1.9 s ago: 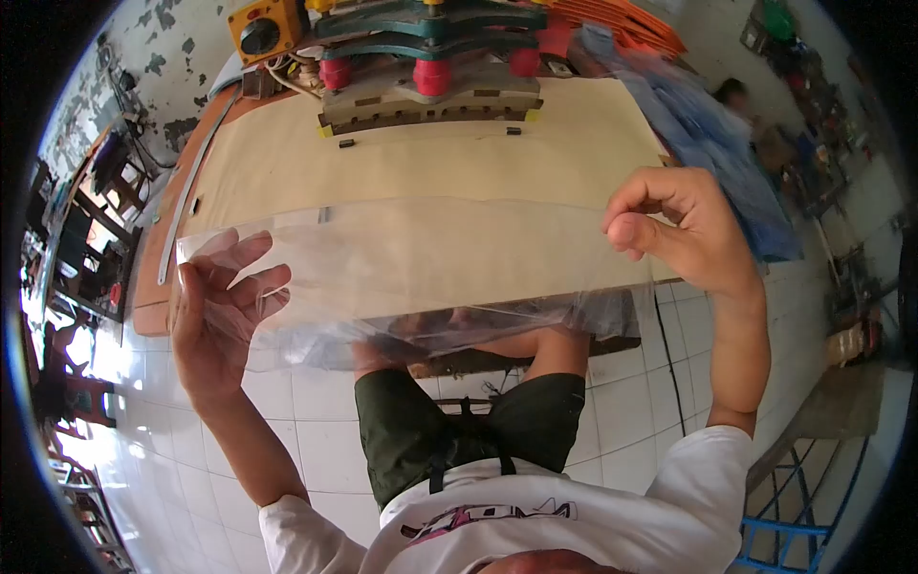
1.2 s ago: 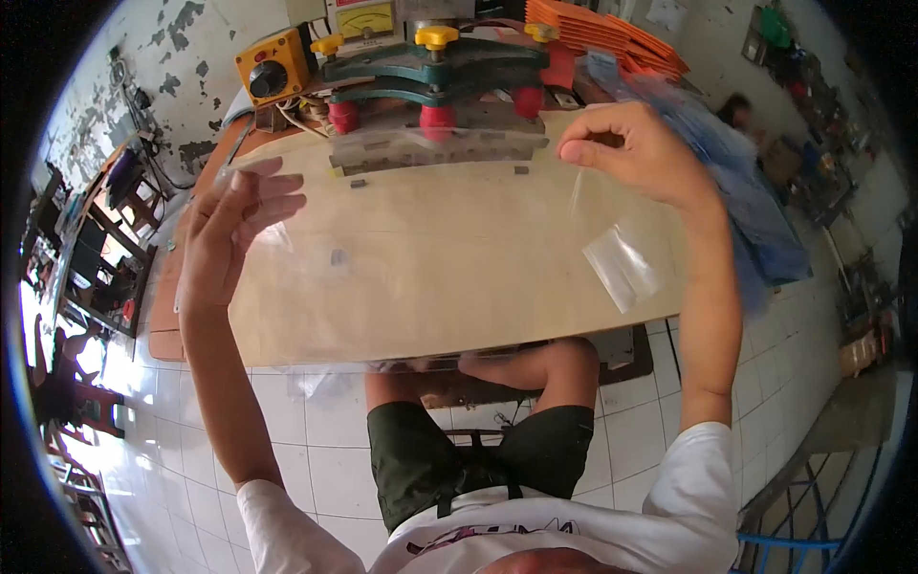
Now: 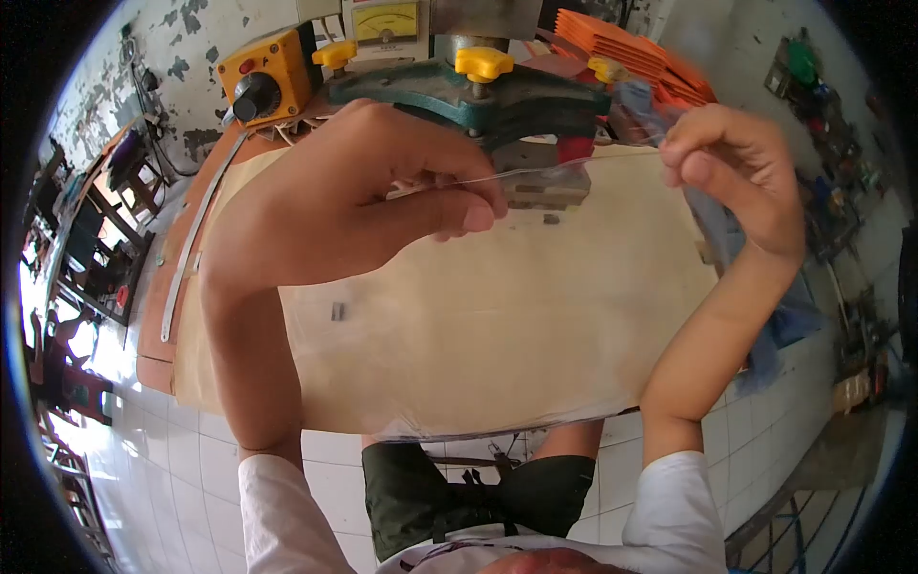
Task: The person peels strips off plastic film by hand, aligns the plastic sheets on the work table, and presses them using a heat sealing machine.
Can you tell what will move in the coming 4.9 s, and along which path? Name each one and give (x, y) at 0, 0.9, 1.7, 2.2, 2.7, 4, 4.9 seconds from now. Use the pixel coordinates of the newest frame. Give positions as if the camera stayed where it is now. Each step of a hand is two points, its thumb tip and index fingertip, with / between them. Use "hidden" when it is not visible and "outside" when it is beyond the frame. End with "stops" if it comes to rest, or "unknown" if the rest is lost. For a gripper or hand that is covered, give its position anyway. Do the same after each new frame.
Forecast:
clear plastic sheet: (495, 301) (475, 304) (475, 311) (479, 309) (489, 307) (488, 301) (471, 305)
left hand: (475, 233)/(478, 202) (478, 214)/(461, 202) (476, 171)/(492, 135) (483, 183)/(505, 140) (475, 183)/(491, 159) (491, 176)/(484, 162) (482, 148)/(518, 129)
right hand: (694, 169)/(672, 157) (596, 184)/(597, 186) (615, 166)/(615, 170) (608, 170)/(605, 172) (602, 174)/(602, 178) (605, 156)/(591, 161) (556, 187)/(556, 177)

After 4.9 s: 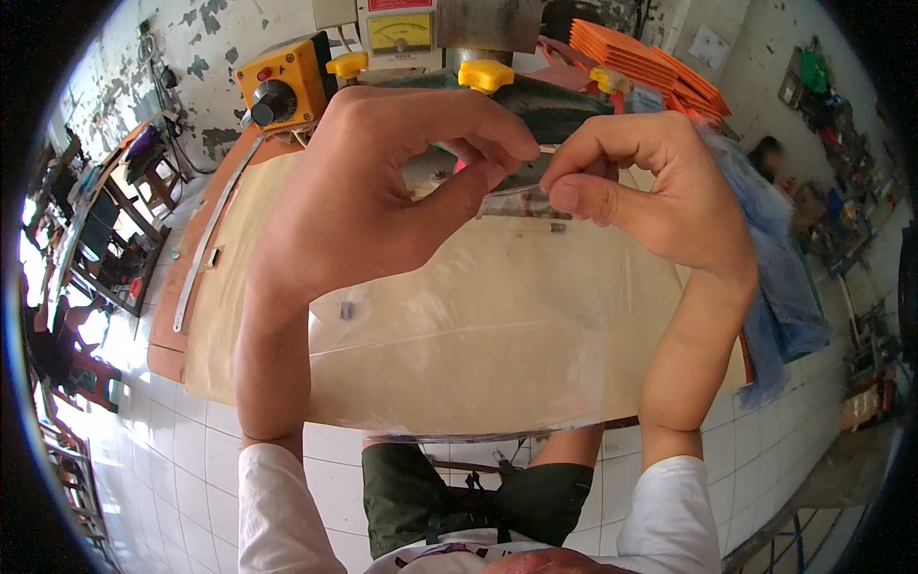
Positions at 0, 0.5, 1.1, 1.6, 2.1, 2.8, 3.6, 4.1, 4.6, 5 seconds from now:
clear plastic sheet: (466, 313) (469, 313) (469, 315) (467, 311) (474, 308) (486, 306) (497, 305) (489, 303) (505, 296) (507, 297)
left hand: (481, 164)/(514, 146) (480, 182)/(524, 146) (474, 189)/(519, 157) (456, 142)/(472, 117) (479, 191)/(483, 178) (491, 198)/(485, 179) (473, 189)/(470, 172) (472, 180)/(466, 170) (492, 172)/(485, 172) (503, 184)/(496, 174)
right hand: (550, 202)/(553, 192) (554, 205)/(547, 191) (547, 206)/(542, 194) (551, 206)/(546, 188) (573, 186)/(572, 178) (592, 173)/(591, 151) (572, 183)/(571, 169) (576, 174)/(573, 157) (560, 165)/(554, 145) (544, 168)/(544, 160)

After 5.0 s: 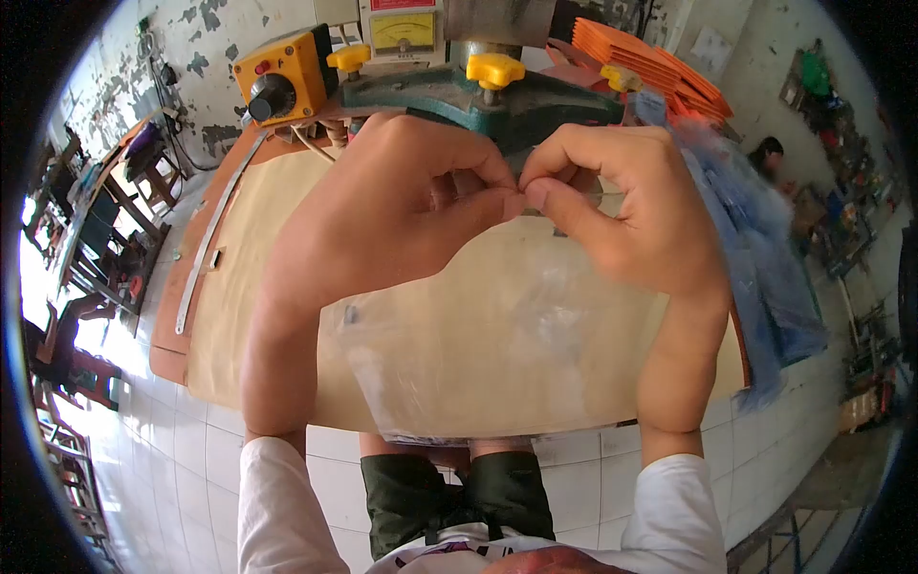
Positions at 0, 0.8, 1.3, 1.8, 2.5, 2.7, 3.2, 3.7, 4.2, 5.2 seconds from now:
clear plastic sheet: (502, 316) (488, 316) (488, 318) (495, 322) (483, 304) (477, 302) (489, 297) (488, 301) (491, 299) (498, 295)
left hand: (500, 205)/(494, 193) (492, 195)/(487, 185) (493, 195)/(482, 190) (480, 197)/(479, 185) (376, 179)/(393, 172) (375, 175)/(392, 177) (390, 152)/(408, 139) (399, 150)/(427, 144) (399, 156)/(425, 149) (410, 133)/(433, 134)
right hand: (541, 190)/(541, 181) (556, 187)/(546, 173) (542, 210)/(527, 174) (537, 212)/(533, 195) (590, 188)/(586, 183) (589, 184)/(583, 176) (606, 179)/(602, 171) stops

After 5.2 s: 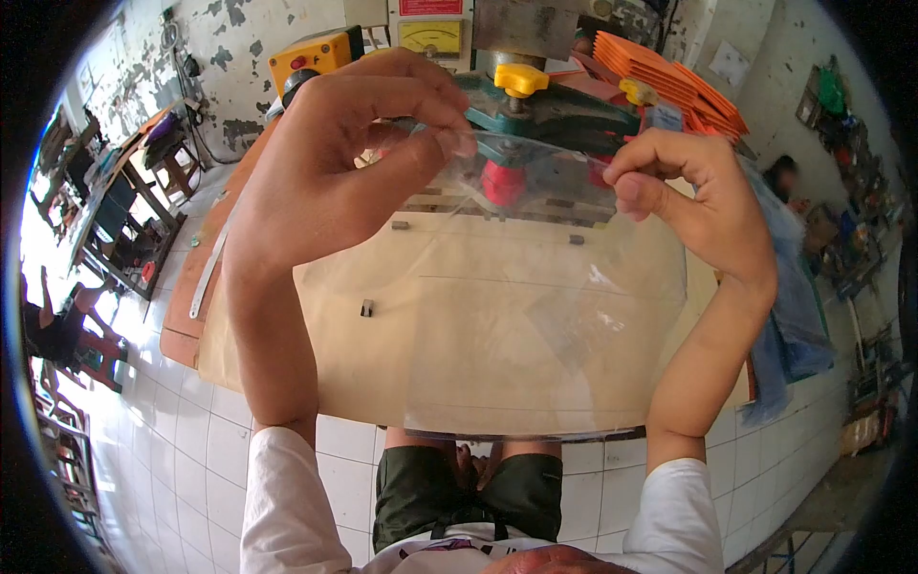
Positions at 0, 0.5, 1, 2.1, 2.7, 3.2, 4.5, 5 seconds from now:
left hand: (441, 136)/(461, 139) (454, 145)/(462, 147) (460, 145)/(478, 145) (462, 153)/(481, 152) (466, 151)/(484, 153) (464, 148)/(479, 149) (472, 154)/(484, 156) (473, 154)/(488, 157)
right hand: (620, 187)/(615, 180) (623, 188)/(618, 182) (551, 181)/(545, 178) (568, 163)/(556, 161) (571, 151)/(558, 157) (579, 137)/(562, 148) (580, 136)/(570, 157) (566, 148)/(557, 163)

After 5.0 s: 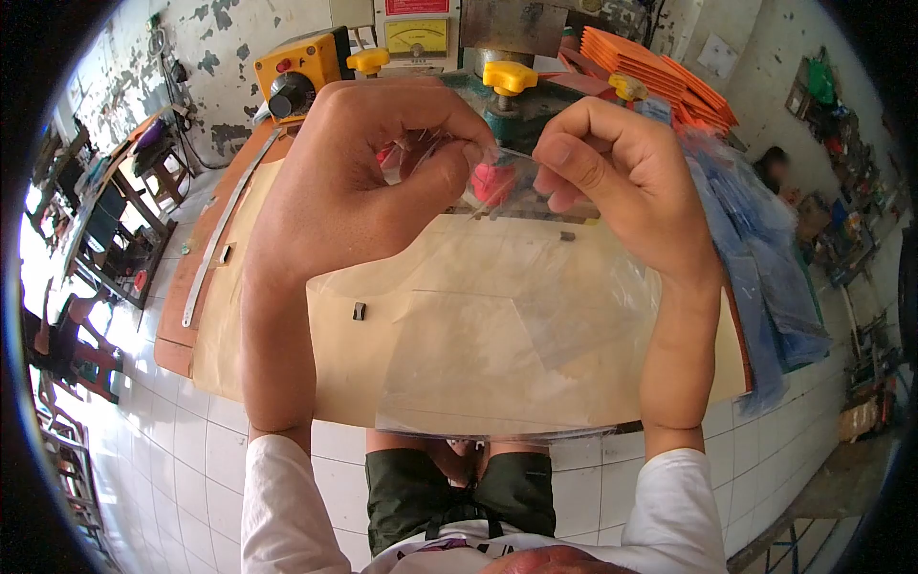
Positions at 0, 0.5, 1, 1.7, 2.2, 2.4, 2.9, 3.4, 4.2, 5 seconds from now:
left hand: (452, 152)/(468, 155) (449, 155)/(468, 154) (452, 151)/(471, 153) (474, 147)/(482, 140) (464, 152)/(476, 140) (466, 153)/(477, 147) (470, 151)/(482, 142) (465, 154)/(476, 145) (480, 177)/(477, 165) (455, 155)/(465, 149)
right hand: (546, 143)/(538, 159) (540, 140)/(543, 159) (563, 133)/(560, 144) (542, 173)/(523, 134) (543, 173)/(516, 140) stops

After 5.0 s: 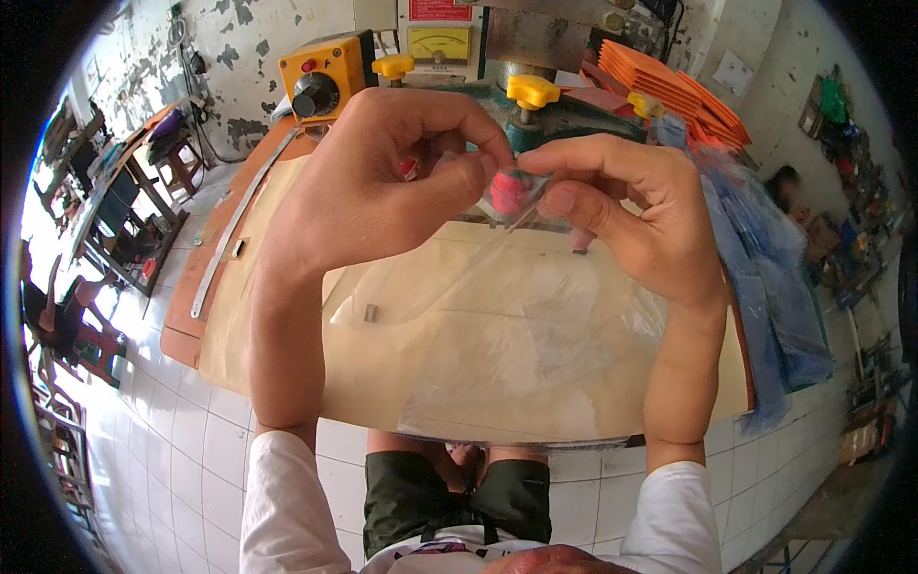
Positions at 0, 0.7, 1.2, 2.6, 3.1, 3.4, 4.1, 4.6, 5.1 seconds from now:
clear plastic sheet: (519, 313) (515, 314) (514, 313) (511, 325) (449, 369) (437, 479) (458, 483) (476, 366) (493, 354)
left hand: (473, 170)/(483, 165) (487, 172)/(486, 170) (468, 181)/(467, 171) (488, 182)/(481, 171) (303, 222)/(296, 209) (252, 382)/(218, 379) (259, 341)/(237, 327) (330, 271)/(302, 271) (349, 256)/(322, 248)
right hand: (550, 196)/(527, 163) (549, 197)/(527, 163) (536, 195)/(515, 164) (524, 188)/(531, 148) (653, 307)/(659, 285) (748, 388)/(746, 388) (724, 353)/(745, 366) (642, 293)/(657, 293) (670, 289)/(687, 289)

